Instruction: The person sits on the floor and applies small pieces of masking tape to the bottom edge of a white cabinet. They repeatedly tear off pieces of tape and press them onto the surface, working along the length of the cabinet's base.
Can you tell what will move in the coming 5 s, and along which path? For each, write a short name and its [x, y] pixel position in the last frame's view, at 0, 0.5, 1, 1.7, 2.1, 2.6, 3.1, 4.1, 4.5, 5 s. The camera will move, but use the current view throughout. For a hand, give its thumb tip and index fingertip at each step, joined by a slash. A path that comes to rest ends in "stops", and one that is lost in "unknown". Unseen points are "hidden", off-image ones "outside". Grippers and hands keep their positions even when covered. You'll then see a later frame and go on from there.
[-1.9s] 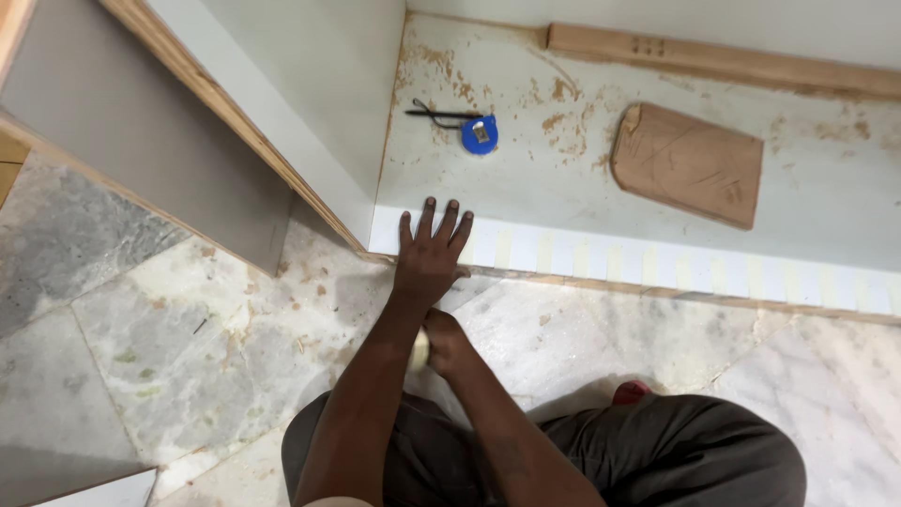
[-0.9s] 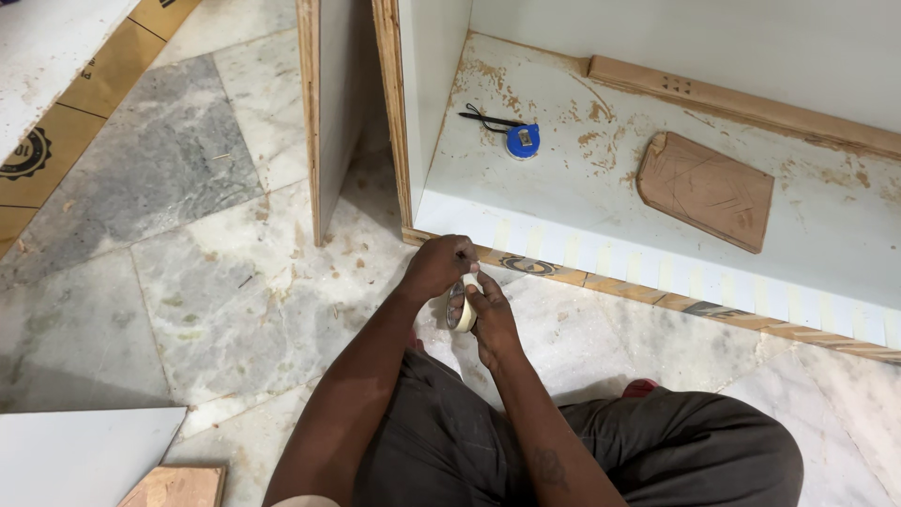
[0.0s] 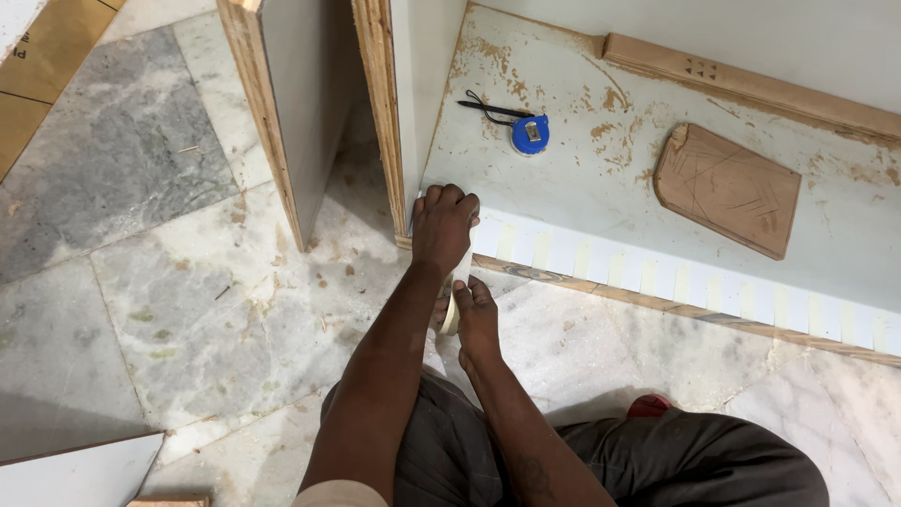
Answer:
roll of masking tape: [448, 314] [445, 315] [445, 316] [448, 306] [449, 303] [446, 302] [444, 320] [521, 398] [479, 355] [457, 298]
left hand: [472, 217]/[472, 217] [484, 206]/[479, 176] [471, 268]/[481, 197] [464, 259]/[479, 198] [466, 259]/[479, 203] [459, 257]/[473, 204] [455, 245]/[475, 200] [530, 399]/[509, 377] [482, 363]/[474, 357] [458, 289]/[452, 281]
right hand: [457, 282]/[449, 280] [454, 282]/[444, 283] [455, 282]/[444, 289] [466, 268]/[457, 274] [465, 272]/[459, 275] [457, 269]/[449, 273] [461, 289]/[450, 290] [537, 384]/[534, 332] [490, 363]/[508, 318] [475, 245]/[480, 248]

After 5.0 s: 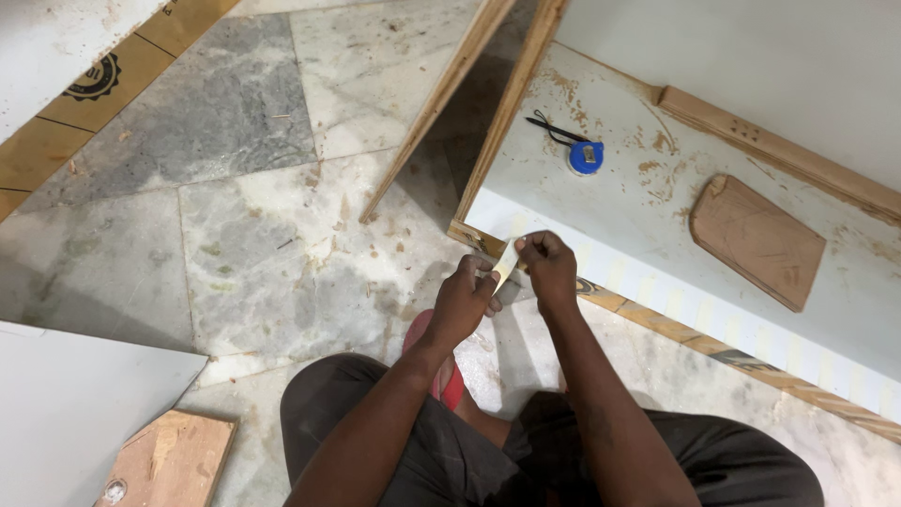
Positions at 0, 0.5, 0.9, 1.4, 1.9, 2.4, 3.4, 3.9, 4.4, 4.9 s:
roll of masking tape: [493, 283] [455, 256] [452, 256] [452, 257] [450, 258] [451, 257] [460, 267] [454, 266] [447, 264] [500, 286]
left hand: [497, 274]/[491, 269] [461, 244]/[455, 238] [458, 246]/[455, 243] [458, 248]/[458, 247] [456, 249]/[458, 248] [456, 244]/[458, 253] [463, 244]/[459, 246] [465, 247]/[461, 247] [455, 265]/[447, 245] [504, 297]/[484, 241]
right hand: [516, 243]/[519, 247] [495, 201]/[502, 200] [492, 202]/[499, 199] [490, 202]/[506, 195] [488, 198]/[516, 180] [468, 233]/[490, 206] [466, 240]/[496, 203] [466, 236]/[495, 204] [489, 244]/[506, 202] [519, 278]/[514, 275]

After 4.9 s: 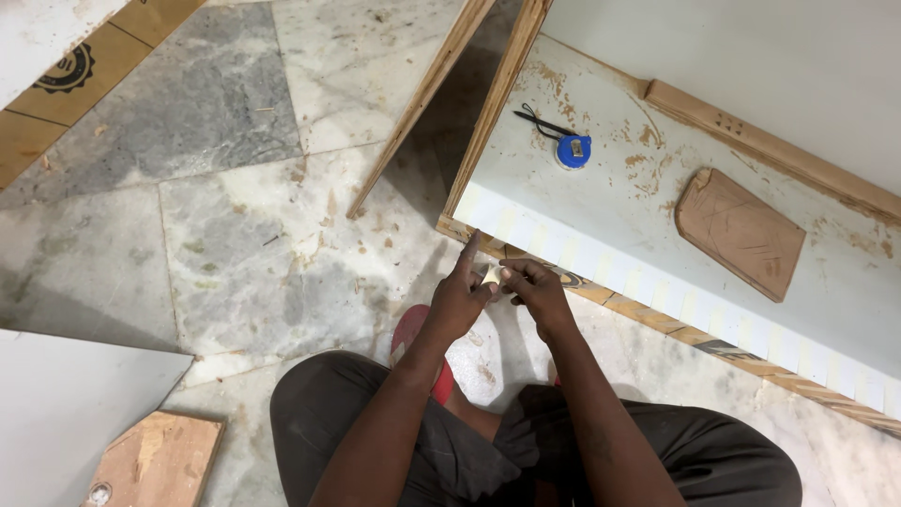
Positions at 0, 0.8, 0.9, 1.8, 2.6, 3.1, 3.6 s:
roll of masking tape: [489, 280] [467, 260] [466, 258] [462, 265] [457, 265] [461, 255] [460, 254]
left hand: [492, 291]/[472, 234] [473, 252]/[456, 231] [473, 251]/[456, 231] [469, 255]/[468, 252] [464, 251]/[464, 263] [465, 249]/[460, 249] [464, 250]/[457, 251]
right hand: [507, 271]/[502, 268] [496, 204]/[502, 205] [495, 203]/[503, 204] [476, 216]/[511, 187] [472, 238]/[495, 208] [466, 236]/[493, 211] [465, 238]/[492, 203]

